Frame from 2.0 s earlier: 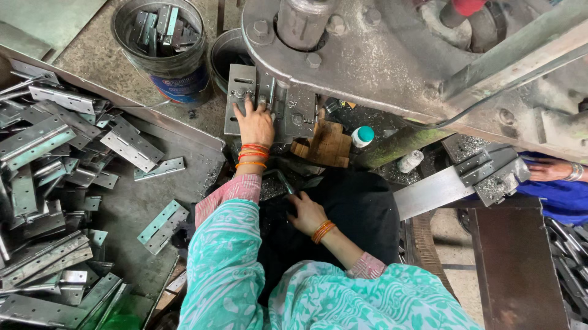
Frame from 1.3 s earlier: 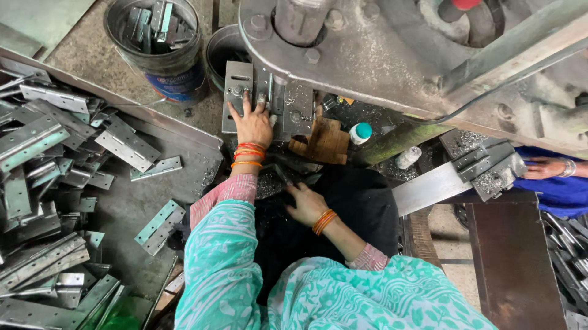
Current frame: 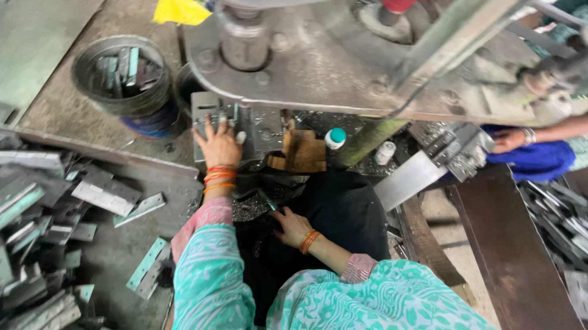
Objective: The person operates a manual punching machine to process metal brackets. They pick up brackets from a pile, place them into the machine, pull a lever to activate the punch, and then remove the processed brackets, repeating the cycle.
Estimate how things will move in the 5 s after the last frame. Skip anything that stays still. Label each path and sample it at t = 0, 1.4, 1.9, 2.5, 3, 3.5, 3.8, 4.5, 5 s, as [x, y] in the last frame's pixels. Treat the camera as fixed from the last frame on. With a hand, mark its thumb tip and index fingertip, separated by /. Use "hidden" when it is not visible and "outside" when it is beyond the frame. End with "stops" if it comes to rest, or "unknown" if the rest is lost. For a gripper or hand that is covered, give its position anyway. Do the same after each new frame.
bent metal lever with black grip: [266, 200] [251, 190] [250, 186] [253, 186] [250, 188] [256, 209] [257, 207] [261, 200] [260, 188]
steel hinge bracket: hidden hidden hidden hidden [207, 172] [231, 149] [224, 143] [229, 138] [237, 124]
right hand: [276, 233]/[270, 210] [256, 221]/[254, 204] [258, 220]/[257, 203] [261, 221]/[258, 203] [260, 223]/[255, 200] [265, 227]/[261, 207] [267, 222]/[261, 203] [268, 212]/[263, 190] [269, 214]/[267, 187]

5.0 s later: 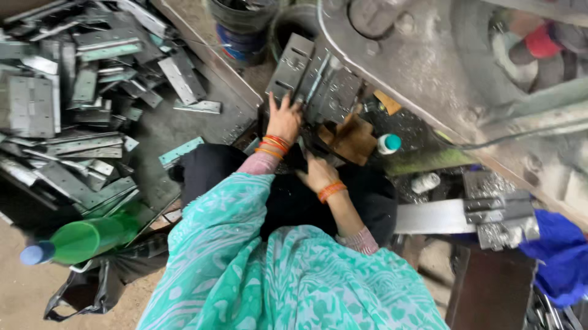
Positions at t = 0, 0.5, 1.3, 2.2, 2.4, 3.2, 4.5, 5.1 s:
steel hinge bracket: [315, 82] [310, 79] [311, 75] [313, 71] [313, 67] [314, 68] [307, 98] [312, 119]
left hand: [298, 119]/[299, 111] [295, 109]/[296, 100] [301, 96]/[301, 88] [304, 94]/[300, 88] [302, 94]/[300, 90] [306, 85]/[304, 79] [287, 128]/[291, 116] [294, 115]/[289, 107]
right hand: [297, 175]/[308, 152] [290, 179]/[302, 151] [289, 183]/[294, 164] [291, 183]/[296, 164] [293, 169]/[299, 151] [291, 171]/[298, 155] [297, 176]/[301, 162] [325, 133]/[336, 118]

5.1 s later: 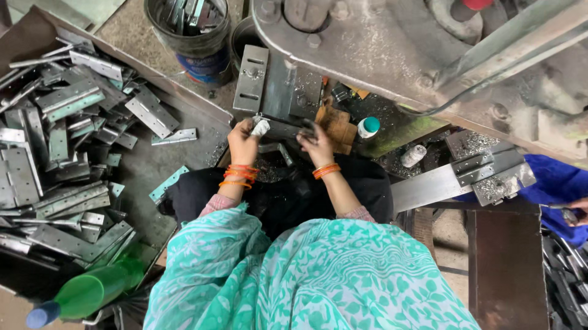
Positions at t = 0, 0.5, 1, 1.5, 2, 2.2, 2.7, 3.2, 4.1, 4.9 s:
bent metal lever with black grip: [286, 154] [286, 154] [267, 156] [284, 169] [284, 163] [280, 162] [278, 157] [281, 162] stops
steel hinge bracket: [282, 127] [262, 119] [260, 97] [268, 97] [269, 94] [268, 90] [270, 83] [272, 75] [272, 77] [269, 70]
left hand: [262, 129]/[256, 122] [237, 127]/[237, 114] [253, 121]/[256, 112] [272, 126]/[269, 110] [269, 108]/[265, 101] [268, 108]/[262, 104] [266, 108]/[264, 105] [267, 104]/[265, 101] [274, 105]/[269, 96] [271, 97]/[265, 89]
right hand: [299, 137]/[305, 121] [273, 141]/[267, 123] [270, 174]/[272, 158] [286, 202]/[285, 182] [282, 194]/[284, 176] [280, 194]/[282, 177] [278, 186]/[280, 171] [279, 193]/[279, 175] stops

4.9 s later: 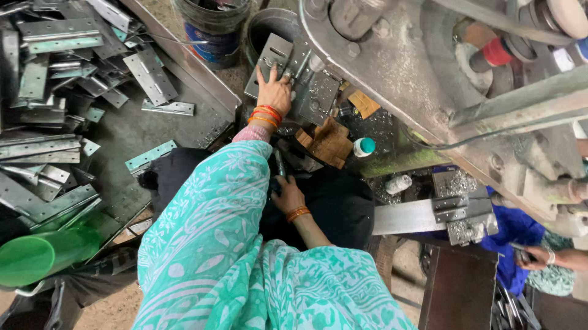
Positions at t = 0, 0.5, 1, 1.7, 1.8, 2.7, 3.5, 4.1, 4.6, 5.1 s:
bent metal lever with black grip: [279, 163] [276, 157] [280, 151] [285, 146] [290, 151] [294, 163] [296, 161] [294, 172] [287, 180] [292, 167]
steel hinge bracket: [151, 158] [151, 158] [161, 161] [145, 167] [140, 162] [300, 112] [306, 103] [307, 104] [304, 101] [309, 92]
left hand: [295, 94]/[290, 84] [154, 150]/[151, 138] [142, 168]/[144, 151] [144, 175]/[123, 155] [138, 172]/[117, 157] [280, 134]/[292, 126] [291, 129]/[297, 124] [296, 129]/[293, 122] [293, 119]/[289, 117] [301, 107]/[299, 105]
right hand: [273, 193]/[277, 176] [278, 181]/[281, 170] [281, 177]/[284, 164] [282, 173]/[286, 160] [284, 177]/[288, 164] [285, 188]/[291, 173] [290, 186]/[296, 173] [288, 201]/[292, 182] [279, 211]/[284, 191] [286, 198]/[291, 180]

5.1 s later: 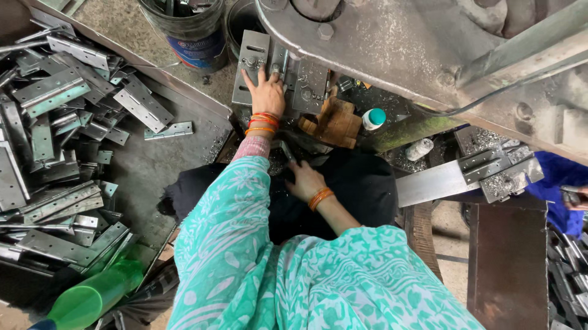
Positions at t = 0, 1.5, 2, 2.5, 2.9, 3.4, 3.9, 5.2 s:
bent metal lever with black grip: [288, 151] [288, 146] [285, 144] [286, 150] [286, 150] [286, 150] [285, 149] [279, 141]
steel hinge bracket: [284, 67] [281, 79] [279, 95] [277, 110] [290, 103] [271, 92] [276, 79] [270, 78]
left hand: [280, 85]/[279, 83] [280, 110]/[272, 107] [267, 119]/[269, 109] [253, 119]/[253, 110] [258, 108]/[247, 88] [265, 125]/[266, 106] [264, 111]/[267, 100] [265, 98]/[266, 87]
right hand: [288, 184]/[290, 164] [287, 174]/[289, 158] [280, 174]/[287, 154] [291, 129]/[296, 117] [305, 128]/[305, 118] [279, 140]/[276, 118] [285, 184]/[284, 159] [282, 175]/[284, 159]

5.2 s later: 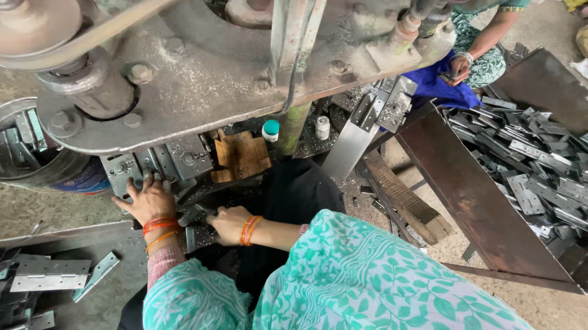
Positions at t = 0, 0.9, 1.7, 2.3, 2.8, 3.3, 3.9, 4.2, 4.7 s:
bent metal lever with black grip: [202, 211] [215, 219] [219, 215] [215, 215] [211, 207] [210, 208] [204, 209] stops
steel hinge bracket: [157, 166] [158, 153] [155, 148] [151, 146] [152, 145] hidden hidden hidden hidden
steel hinge bracket: [96, 276] [96, 276] [96, 276] [96, 276] [96, 276] [96, 276] [97, 276] [116, 291] [123, 311]
left hand: [165, 184]/[160, 174] [164, 168]/[161, 163] [166, 171]/[164, 162] [159, 163]/[154, 160] [163, 160]/[153, 154] [100, 267]/[89, 264] [121, 264]/[119, 257] [122, 279]/[118, 273] [136, 308]/[118, 302]
right hand: [222, 239]/[216, 223] [229, 246]/[220, 227] [240, 247]/[227, 230] [232, 243]/[220, 226] [229, 236]/[219, 217] [224, 231]/[220, 217] [220, 232]/[214, 217] [220, 229]/[215, 215] [224, 229]/[217, 213]

